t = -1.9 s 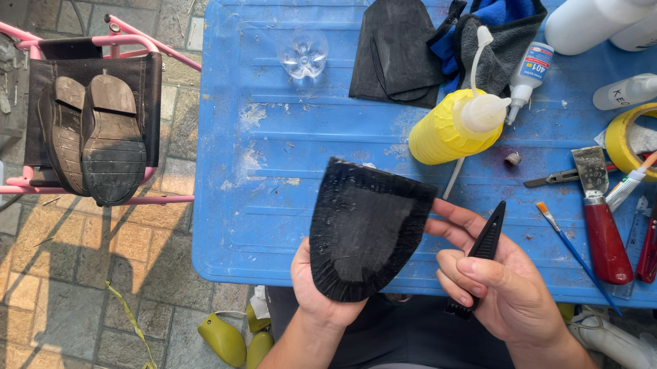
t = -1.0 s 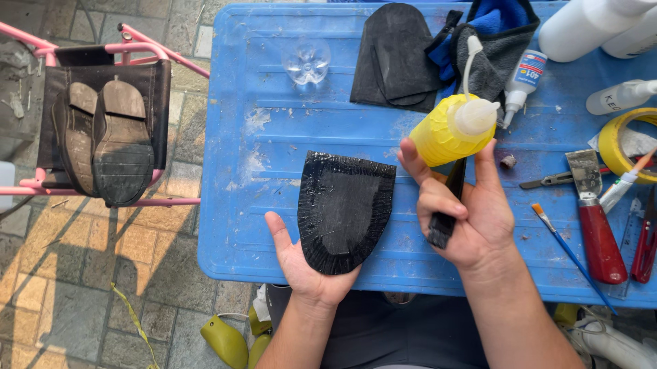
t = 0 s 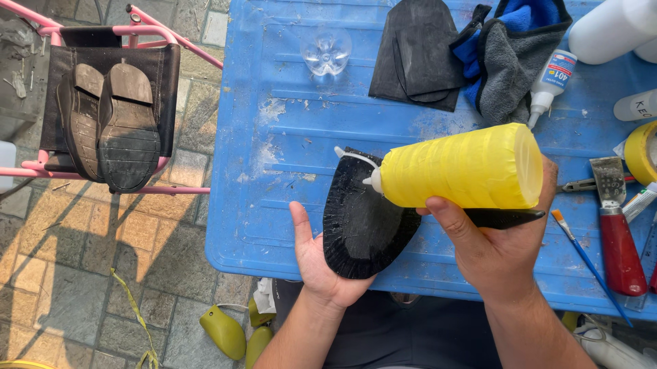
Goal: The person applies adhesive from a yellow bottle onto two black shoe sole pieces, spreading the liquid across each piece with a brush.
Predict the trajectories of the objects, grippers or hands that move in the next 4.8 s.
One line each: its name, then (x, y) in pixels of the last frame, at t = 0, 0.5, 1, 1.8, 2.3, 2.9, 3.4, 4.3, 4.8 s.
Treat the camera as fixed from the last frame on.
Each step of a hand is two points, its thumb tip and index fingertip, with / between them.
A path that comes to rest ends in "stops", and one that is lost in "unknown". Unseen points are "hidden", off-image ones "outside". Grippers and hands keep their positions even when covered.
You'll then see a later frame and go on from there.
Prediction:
black sole piece with ridged edge: (365, 213) (362, 213) (370, 204) (366, 213) (373, 212) (367, 214) (375, 213) (365, 219) (350, 224)
yellow glue bottle: (457, 171) (446, 186) (443, 230) (452, 193) (508, 206) (459, 201) (521, 206) (468, 136) (472, 116)
black plastic brush: (493, 218) (484, 234) (494, 273) (497, 239) (554, 255) (510, 251) (559, 259) (473, 208) (475, 190)
left hand: (290, 204)/(366, 187) (290, 203)/(369, 186) (287, 204)/(369, 187) (290, 205)/(368, 189) (290, 205)/(367, 189) (292, 204)/(371, 191) (291, 204)/(371, 191) (280, 211)/(355, 194) (265, 219)/(335, 196)
right hand: (435, 201)/(495, 158) (425, 217)/(488, 171) (433, 263)/(472, 206) (436, 223)/(486, 175) (488, 231)/(544, 192) (435, 233)/(490, 181) (488, 226)/(561, 192) (492, 131)/(441, 126) (500, 114)/(416, 128)

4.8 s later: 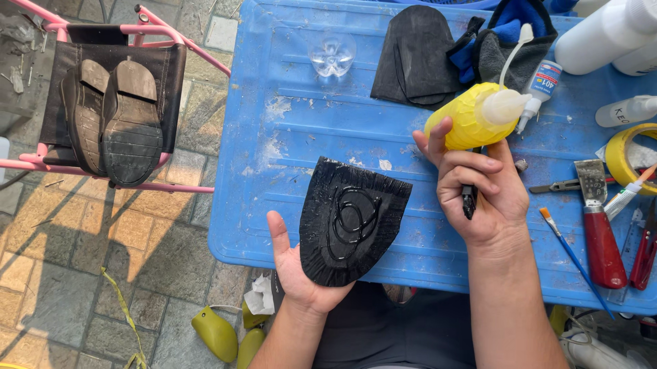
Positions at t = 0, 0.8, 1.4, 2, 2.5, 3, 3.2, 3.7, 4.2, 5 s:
black sole piece with ridged edge: (351, 220) (364, 219) (366, 220) (367, 217) (366, 218) (365, 217) (367, 215) (370, 218) (374, 221) (379, 219)
black plastic brush: (471, 190) (493, 230) (440, 243) (440, 237) (424, 284) (404, 261) (423, 301) (400, 250) (428, 231) (404, 258)
left hand: (268, 214)/(338, 193) (282, 218)/(355, 196) (283, 220)/(358, 198) (286, 216)/(357, 195) (287, 216)/(357, 195) (284, 216)/(356, 192) (285, 214)/(358, 192) (289, 217)/(366, 200) (292, 215)/(374, 205) (296, 209)/(379, 204)
right hand: (495, 118)/(416, 130) (455, 235)/(473, 217) (429, 245)/(420, 219) (428, 245)/(432, 223) (416, 282)/(414, 259) (406, 272)/(403, 255) (406, 295)/(406, 278) (406, 267)/(398, 247) (411, 230)/(414, 212) (410, 270)/(401, 251)

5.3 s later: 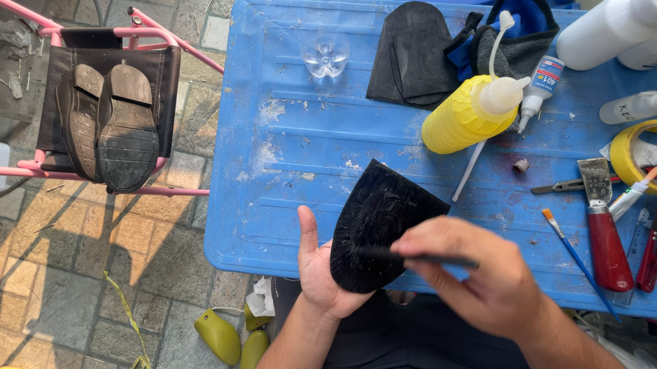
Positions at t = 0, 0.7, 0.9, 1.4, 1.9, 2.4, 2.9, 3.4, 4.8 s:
black sole piece with ridged edge: (382, 222) (394, 237) (387, 236) (394, 240) (382, 221) (375, 222) (373, 219) (376, 219) (383, 216)
black plastic brush: (416, 256) (470, 238) (465, 241) (453, 251) (403, 273) (422, 293) (412, 294) (405, 276) (436, 271)
left hand: (298, 210)/(382, 207) (306, 210)/(391, 219) (296, 210)/(383, 215) (305, 209)/(395, 215) (290, 208)/(382, 204) (284, 208)/(372, 203) (285, 216)/(372, 203) (291, 215)/(378, 207) (289, 225)/(378, 209)
right hand: (413, 268)/(405, 249) (462, 245)/(454, 226) (455, 247)/(445, 229) (451, 263)/(435, 242) (413, 290)/(399, 272) (428, 303)/(414, 284) (401, 287)/(401, 274) (401, 277)/(401, 263) (439, 252)/(417, 251)

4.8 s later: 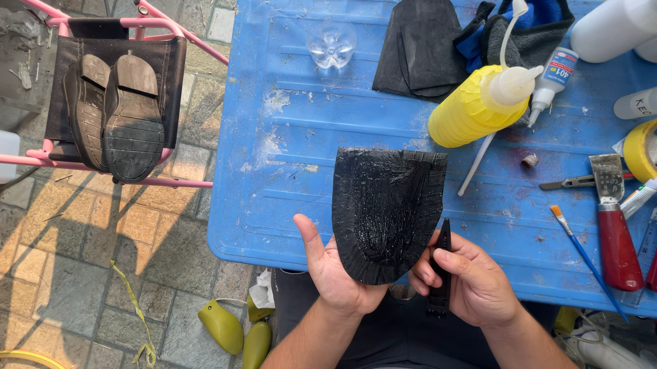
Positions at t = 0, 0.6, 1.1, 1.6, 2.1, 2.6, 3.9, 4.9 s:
black sole piece with ridged edge: (388, 211) (391, 222) (391, 223) (390, 222) (391, 223) (393, 227) (303, 121) (303, 121)
black plastic brush: (441, 269) (444, 263) (445, 264) (444, 262) (442, 263) (441, 260) (446, 257) (467, 226)
left hand: (294, 220)/(383, 205) (296, 234)/(359, 199) (293, 233)/(359, 197) (293, 230)/(359, 196) (291, 231)/(359, 195) (298, 240)/(358, 203) (337, 241)/(329, 204) (406, 49)/(414, 43)
right hand: (445, 250)/(422, 248) (446, 242)/(435, 241) (446, 244)/(437, 244) (445, 242)/(435, 241) (445, 247)/(429, 237) (437, 254)/(428, 232) (453, 243)/(438, 231) (484, 202)/(458, 191)

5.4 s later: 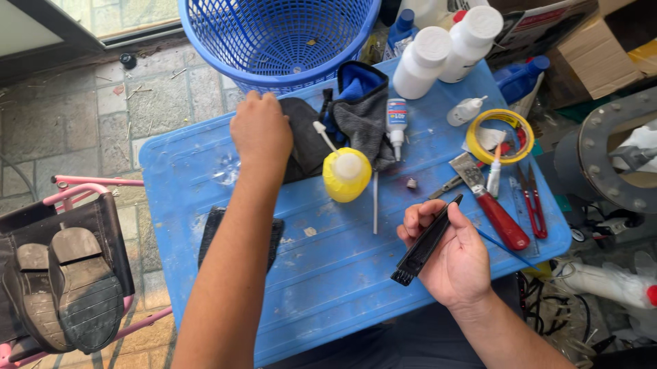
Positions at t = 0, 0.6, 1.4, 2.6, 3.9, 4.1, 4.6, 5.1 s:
smooth black sole piece: (300, 135) (243, 139) (344, 280) (319, 307) (337, 278) (337, 278) (338, 278) (334, 275)
yellow glue bottle: (346, 175) (346, 175) (346, 175) (345, 209) (374, 238) (370, 238) (364, 237) (377, 233)
black plastic brush: (426, 243) (418, 254) (418, 286) (385, 240) (439, 242) (438, 241) (433, 241) (439, 243)
square black rubber piece: (311, 147) (269, 160) (312, 158) stops
left hand: (286, 119)/(271, 110) (226, 121)/(223, 104) (349, 328)/(316, 275) (248, 311)/(303, 259) (261, 279)/(320, 232) (263, 278)/(323, 232) (264, 277)/(325, 233) (262, 275)/(318, 228)
right hand: (455, 204)/(428, 211) (446, 221)/(419, 230) (399, 292)/(415, 282) (394, 180)/(344, 198) (418, 222)/(425, 197) (410, 230)/(417, 195) (397, 233)/(415, 194) (403, 230)/(428, 190)

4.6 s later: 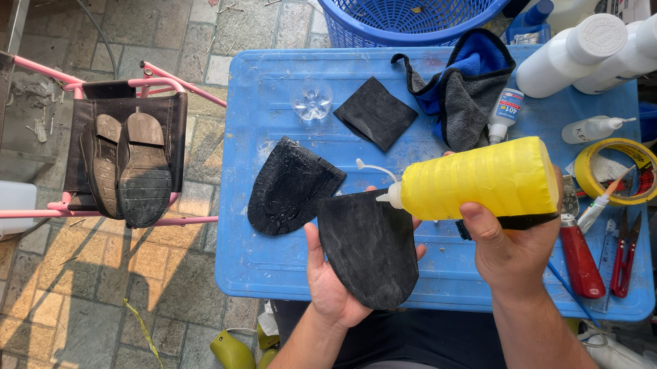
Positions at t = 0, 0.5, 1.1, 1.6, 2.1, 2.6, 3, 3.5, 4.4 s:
smooth black sole piece: (369, 246) (365, 241) (360, 230) (354, 220) (352, 215) (364, 229) (336, 256) (336, 257) (364, 269)
yellow glue bottle: (476, 181) (488, 183) (497, 204) (499, 231) (484, 258) (480, 201) (434, 164) (435, 149) (438, 145)
black plastic brush: (508, 222) (515, 225) (538, 247) (539, 273) (528, 298) (484, 253) (441, 227) (442, 219) (450, 218)
left hand: (302, 223)/(374, 193) (300, 220)/(367, 187) (294, 213)/(356, 178) (289, 205)/(351, 167) (286, 204)/(346, 161) (300, 214)/(363, 181) (276, 238)/(339, 204) (274, 240)/(337, 206) (305, 240)/(372, 215)
right hand: (467, 205)/(498, 167) (476, 202)/(515, 165) (485, 227)/(529, 190) (489, 252)/(527, 214) (473, 279)/(507, 235) (509, 212)/(476, 197) (461, 154)/(415, 155) (466, 154)/(402, 173) (460, 213)/(458, 204)

